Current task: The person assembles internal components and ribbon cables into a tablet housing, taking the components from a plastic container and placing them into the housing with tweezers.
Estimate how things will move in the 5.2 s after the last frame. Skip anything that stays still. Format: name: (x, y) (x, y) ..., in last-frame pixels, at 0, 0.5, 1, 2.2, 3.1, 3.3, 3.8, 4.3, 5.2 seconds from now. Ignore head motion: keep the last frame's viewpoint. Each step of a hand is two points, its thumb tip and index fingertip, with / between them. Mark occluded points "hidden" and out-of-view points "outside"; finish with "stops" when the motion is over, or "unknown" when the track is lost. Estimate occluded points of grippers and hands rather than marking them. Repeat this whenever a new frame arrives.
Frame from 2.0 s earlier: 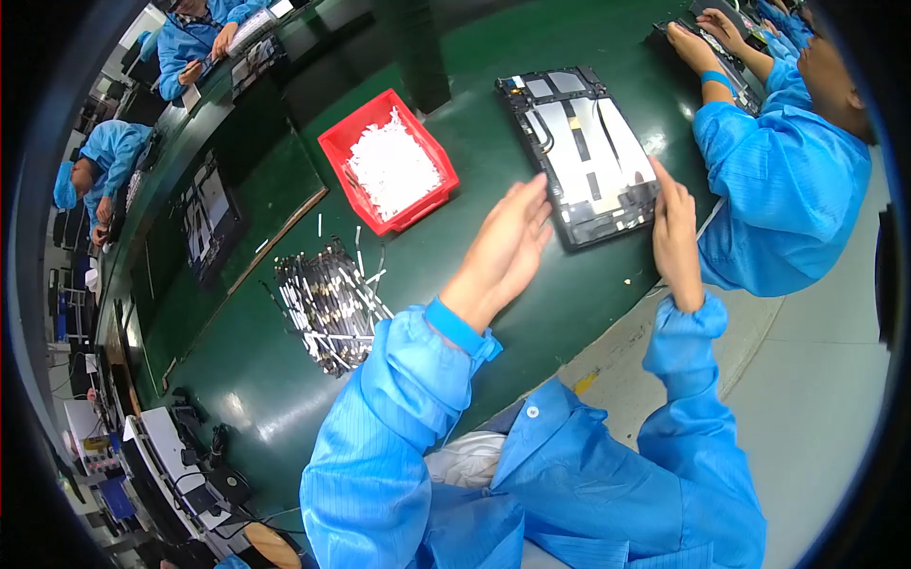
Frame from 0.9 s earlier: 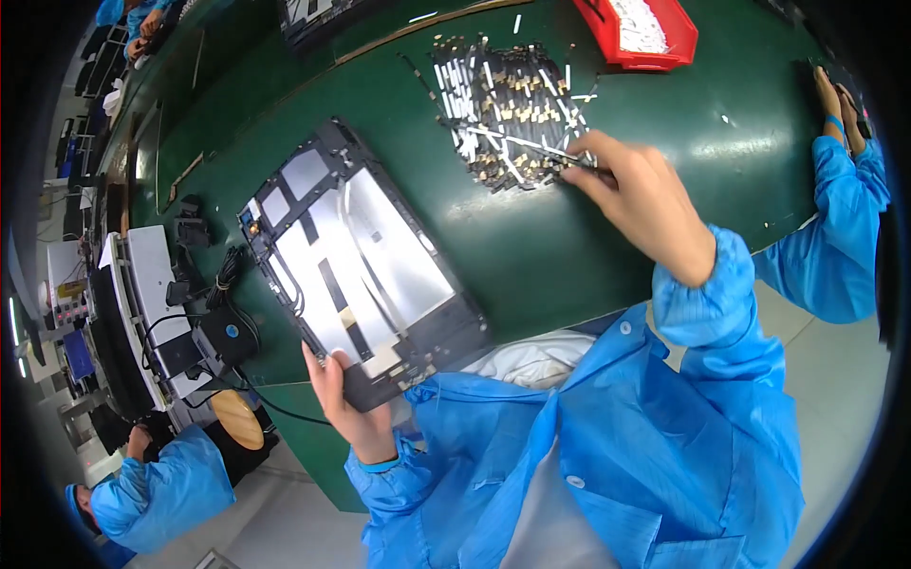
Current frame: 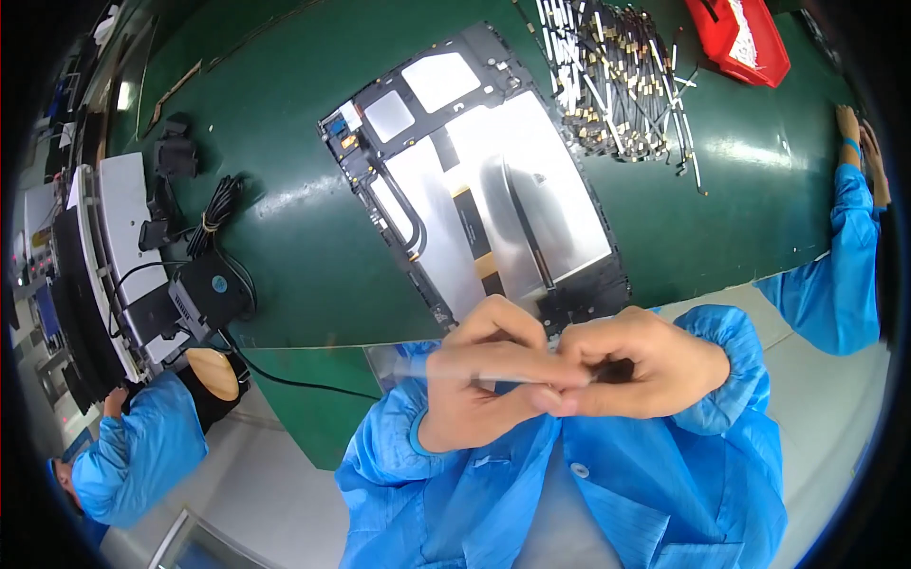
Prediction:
thin black ribbon cable: (477, 373) (505, 232) (490, 210) (445, 230) (455, 351) (466, 401) (401, 364) (405, 309) (460, 258)
black tweezers: (609, 371) (555, 332) (492, 312) (480, 315) (508, 355) hidden hidden hidden hidden
left hand: (566, 410)/(574, 369) (427, 379)/(444, 341) (431, 383)/(455, 341) (447, 316)/(431, 293) (450, 360)/(446, 340) (458, 358)/(445, 333) (442, 334)/(427, 329) (444, 292)/(429, 280) (447, 242)/(445, 231)
right hand: (556, 410)/(554, 390) (513, 345)/(515, 329) (486, 315)/(486, 305) (476, 316)/(475, 304) (461, 371)/(453, 344) (472, 371)/(465, 358) (778, 50)/(772, 34) (505, 329)/(487, 312) (512, 332)/(488, 304)

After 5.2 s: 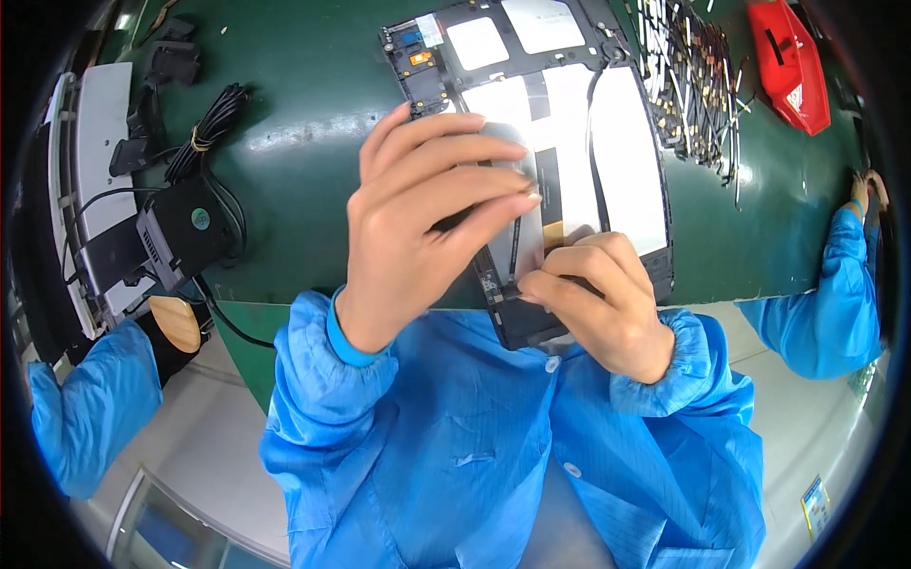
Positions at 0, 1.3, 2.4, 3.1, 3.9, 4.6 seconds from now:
thin black ribbon cable: (518, 220) (515, 215) (515, 184) (505, 192) (475, 174) hidden
black tweezers: hidden hidden hidden hidden (655, 283) (728, 273)
left hand: (510, 200)/(513, 186) (506, 192)/(506, 183) (522, 250)/(505, 167) (496, 185)/(492, 95) (474, 307)/(419, 246) unknown
right hand: (554, 311)/(537, 277) (544, 313)/(536, 289) (559, 331)/(542, 297) (506, 348)/(515, 264) (620, 288)/(650, 224) (725, 245)/(732, 252)

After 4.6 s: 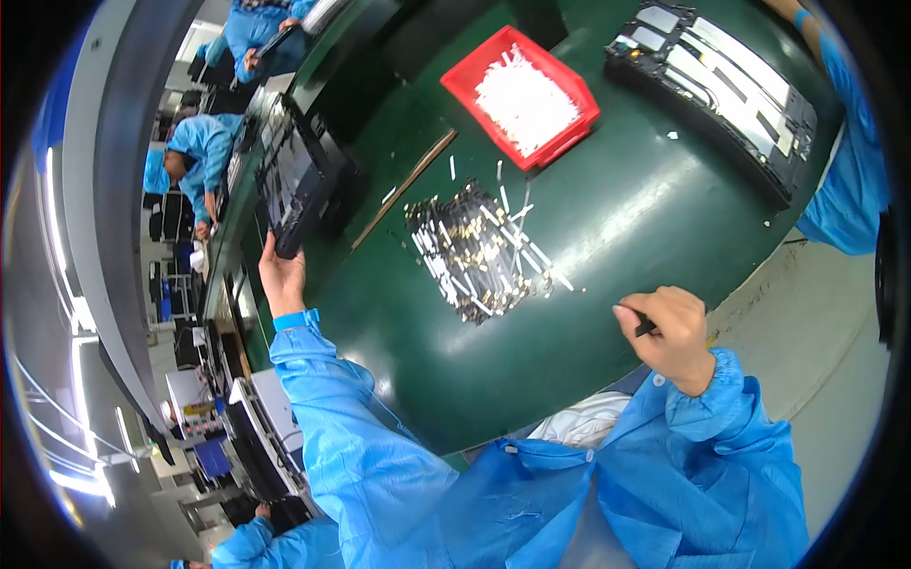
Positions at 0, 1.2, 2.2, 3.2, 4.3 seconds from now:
black tablet housing with silver panel: (296, 174) (319, 177) (319, 177) hidden hidden
black tablet housing with silver panel: (719, 92) (722, 96) (471, 328) (439, 365) (441, 369)
black tweezers: (645, 326) hidden hidden (516, 286) (461, 476)
left hand: (265, 235)/(273, 222) (698, 248)/(669, 190) (457, 465)/(423, 431) (419, 453)/(413, 415) (413, 477)/(430, 462)
right hand: (623, 309)/(632, 309) (773, 59)/(765, 65) (633, 359)/(581, 283) (506, 290)/(520, 282) (446, 497)/(445, 488)

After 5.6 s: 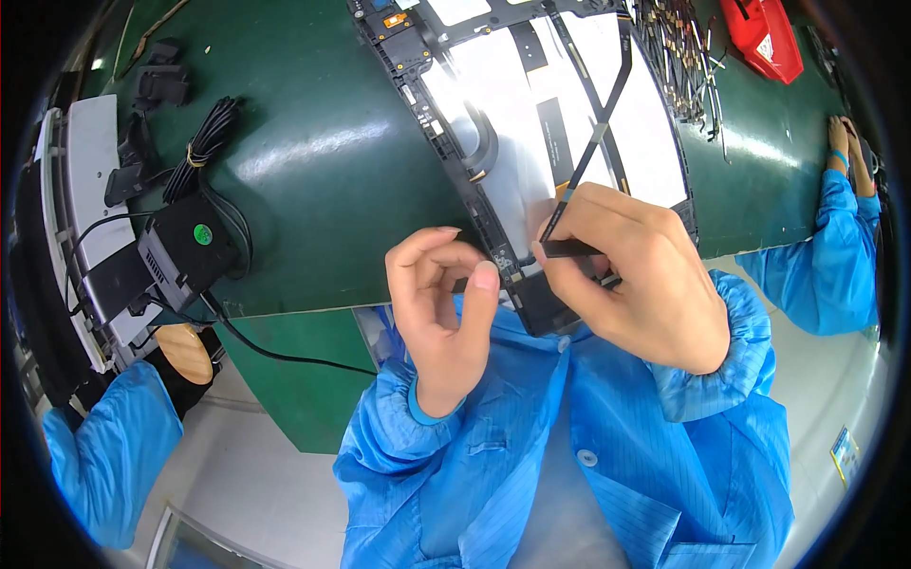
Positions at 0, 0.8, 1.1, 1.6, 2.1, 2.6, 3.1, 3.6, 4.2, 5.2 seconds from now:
thin black ribbon cable: (598, 135) (500, 150) (489, 151) (517, 277) (526, 312) (517, 351) (471, 272) (466, 228) (527, 185) (519, 183)
black tweezers: (569, 249) (544, 260) (539, 261) (555, 291) (596, 306) hidden hidden hidden hidden hidden
left hand: (486, 266)/(447, 227) (482, 277)/(466, 256) (502, 272)/(477, 258) (483, 294)/(466, 266) (516, 331)/(508, 305) (524, 303)/(528, 281) (507, 254)/(494, 228) (499, 219)/(491, 195) (510, 156)/(509, 139) (504, 163)/(501, 130)
right hand: (562, 258)/(565, 240) (549, 268)/(544, 249) (550, 269)/(545, 247) (531, 296)/(535, 260) (542, 321)/(534, 283) (820, 68)/(814, 55) (683, 228)/(650, 182) (578, 290)/(557, 254) (574, 288)/(552, 258) (565, 295)/(550, 266)

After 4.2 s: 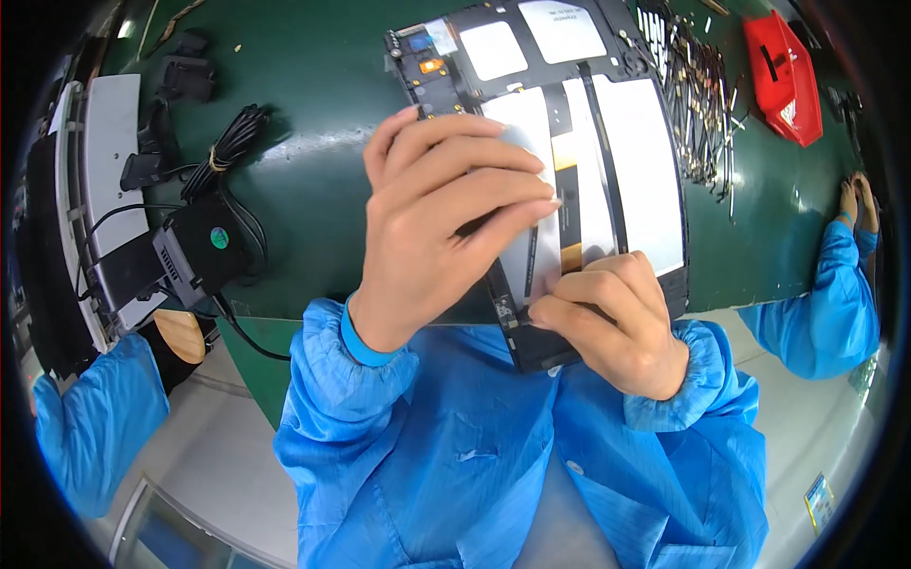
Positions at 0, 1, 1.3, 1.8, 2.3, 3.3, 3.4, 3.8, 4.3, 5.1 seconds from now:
black tablet housing with silver panel: (552, 171) (552, 171) (552, 171) (539, 164) (552, 167) outside outside outside outside hidden
thin black ribbon cable: (535, 235) (528, 232) (526, 201) (527, 203) (529, 200) hidden hidden hidden hidden hidden
black tweezers: hidden hidden hidden hidden hidden (771, 261) (754, 264) (735, 248) (709, 168) (717, 166)
left hand: (523, 206)/(524, 192) (516, 210)/(517, 182) (535, 323)/(519, 232) (510, 214)/(514, 144) (521, 196)/(504, 106) unknown
right hand: (566, 332)/(549, 304) (557, 337)/(547, 311) (555, 341)/(544, 313) (562, 361)/(564, 322) (522, 375)/(532, 289) (744, 234)/(753, 195) (733, 236)/(737, 205) (725, 222)/(730, 207) (697, 164)/(704, 162) (705, 159)/(713, 148)

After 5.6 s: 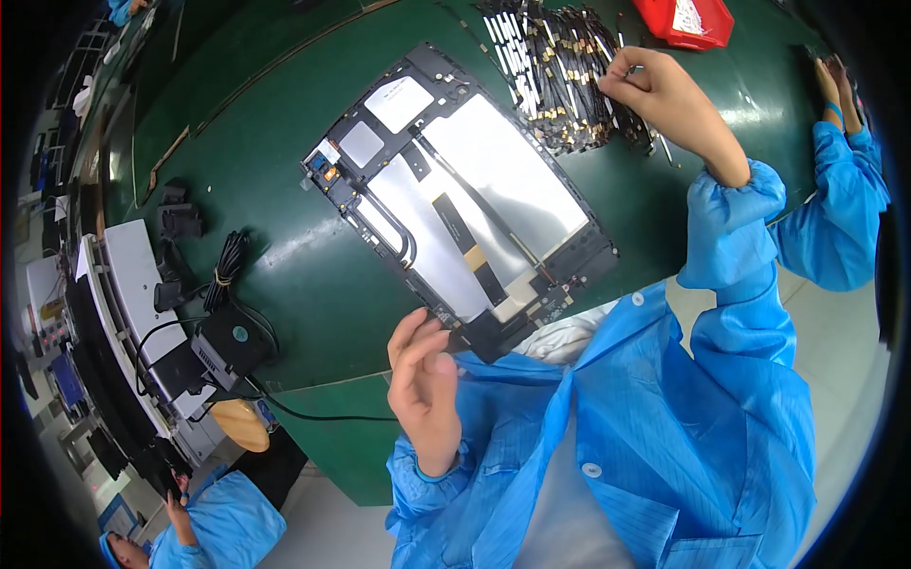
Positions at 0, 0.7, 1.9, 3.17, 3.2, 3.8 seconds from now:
thin black ribbon cable: (633, 107) (577, 200) (481, 211) (425, 243) (424, 242) (474, 339)
black tweezers: (633, 83) (629, 176) (511, 262) (478, 303) (478, 302) (493, 312)
right hand: (602, 84)/(614, 78) (580, 185)/(572, 199) (471, 265)/(486, 251) (487, 309)/(476, 291) (486, 309)/(476, 290) (477, 325)/(480, 306)

